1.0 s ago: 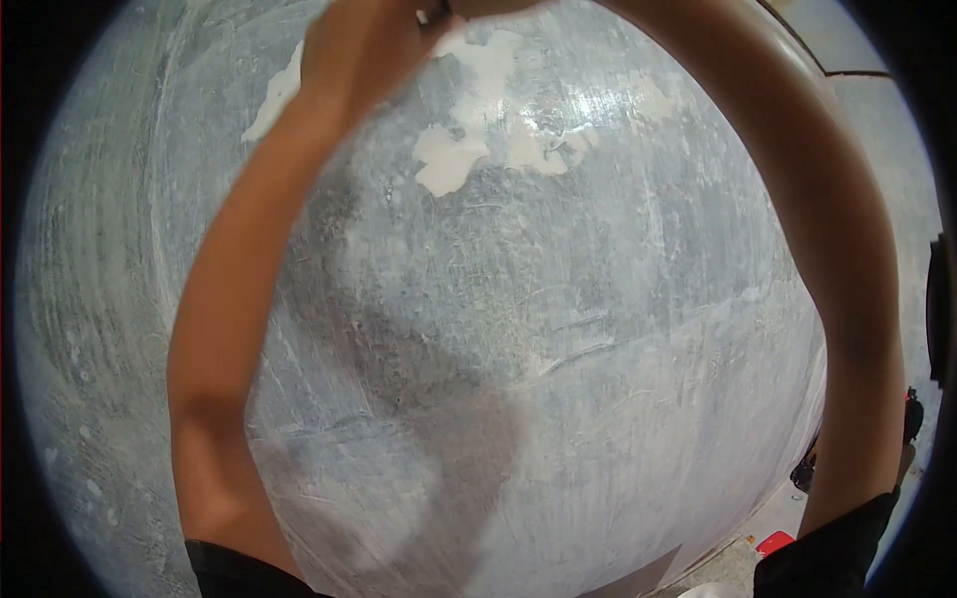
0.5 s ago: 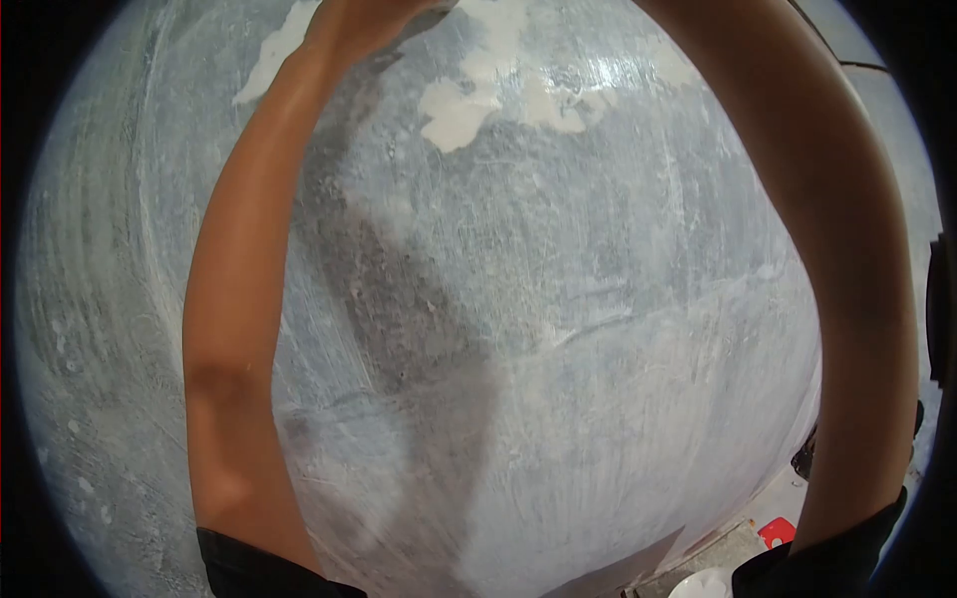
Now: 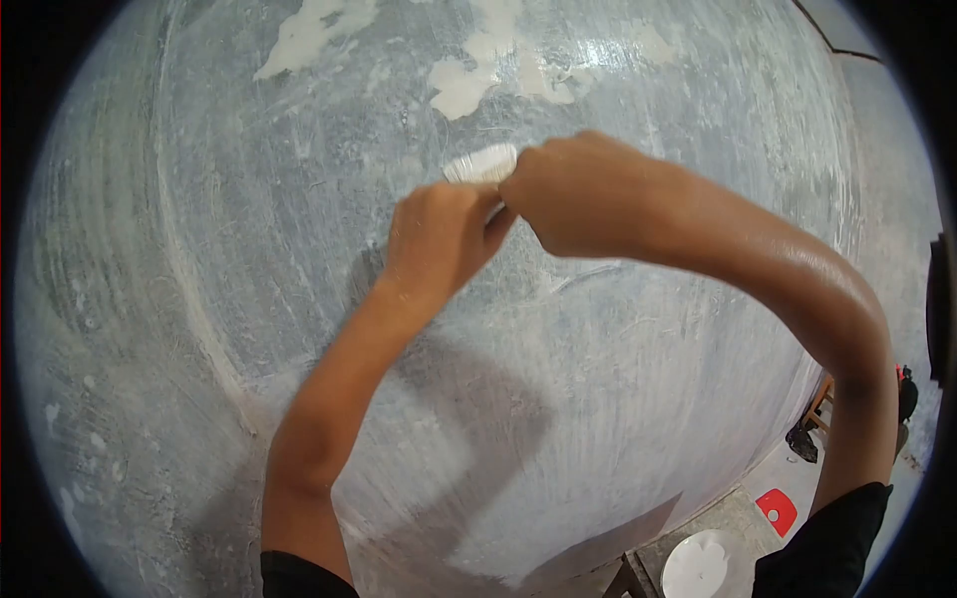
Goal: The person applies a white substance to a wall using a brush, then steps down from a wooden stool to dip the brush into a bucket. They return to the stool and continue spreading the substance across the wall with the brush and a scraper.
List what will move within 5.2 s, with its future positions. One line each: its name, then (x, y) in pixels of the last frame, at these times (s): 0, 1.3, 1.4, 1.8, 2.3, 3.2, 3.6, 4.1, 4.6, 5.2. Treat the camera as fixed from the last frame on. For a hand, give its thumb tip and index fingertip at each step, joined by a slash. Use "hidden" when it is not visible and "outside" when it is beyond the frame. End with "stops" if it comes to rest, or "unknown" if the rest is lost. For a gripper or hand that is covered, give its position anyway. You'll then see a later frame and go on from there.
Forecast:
paintbrush with green and yellow handle: (487, 175) (533, 336) (552, 312) (497, 118) (520, 364) (517, 306) (532, 206) (519, 308) (506, 115) (536, 372)
left hand: (507, 201)/(499, 198) (550, 359)/(555, 335) (550, 320)/(553, 292) (516, 153)/(528, 129) (525, 391)/(539, 370) (526, 331)/(535, 305) (552, 237)/(560, 206) (519, 336)/(531, 308) (516, 152)/(525, 119) (542, 406)/(556, 383)
right hand: (555, 188)/(544, 196) (596, 371)/(599, 375) (593, 335)/(603, 336) (530, 145)/(508, 178) (544, 398)/(527, 416) (530, 335)/(546, 372) (551, 258)/(544, 305) (535, 337)/(540, 370) (528, 155)/(517, 197) (552, 417)/(558, 446)

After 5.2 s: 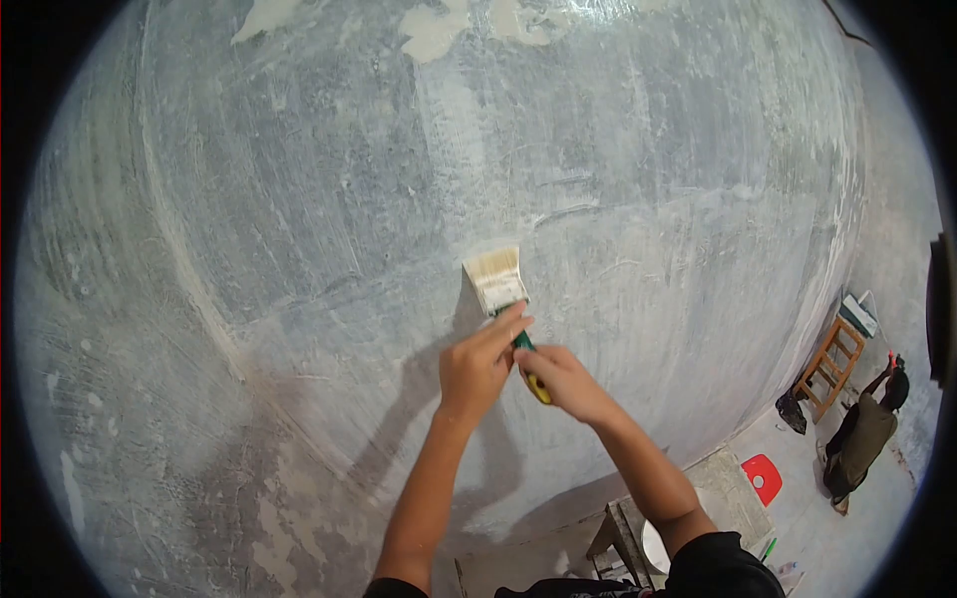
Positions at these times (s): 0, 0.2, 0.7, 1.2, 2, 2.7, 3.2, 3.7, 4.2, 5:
paintbrush with green and yellow handle: (507, 306) (511, 386) (496, 530) (472, 513) (450, 85) (492, 327) (467, 90) (482, 298) (403, 89) (459, 309)
left hand: (514, 342)/(526, 318) (503, 434)/(495, 416) (477, 568)/(487, 565) (476, 575)/(479, 561) (495, 176)/(464, 104) (521, 380)/(504, 334) (492, 131)/(477, 95) (505, 351)/(489, 305) (417, 103)/(406, 102) (495, 366)/(471, 314)
right hand: (522, 352)/(529, 383) (524, 441)/(528, 463) (508, 558)/(506, 574) (485, 545)/(483, 560) (451, 133)/(448, 171) (498, 371)/(484, 384) (476, 123)/(457, 156) (485, 353)/(482, 366) (398, 133)/(404, 163) (468, 370)/(466, 372)

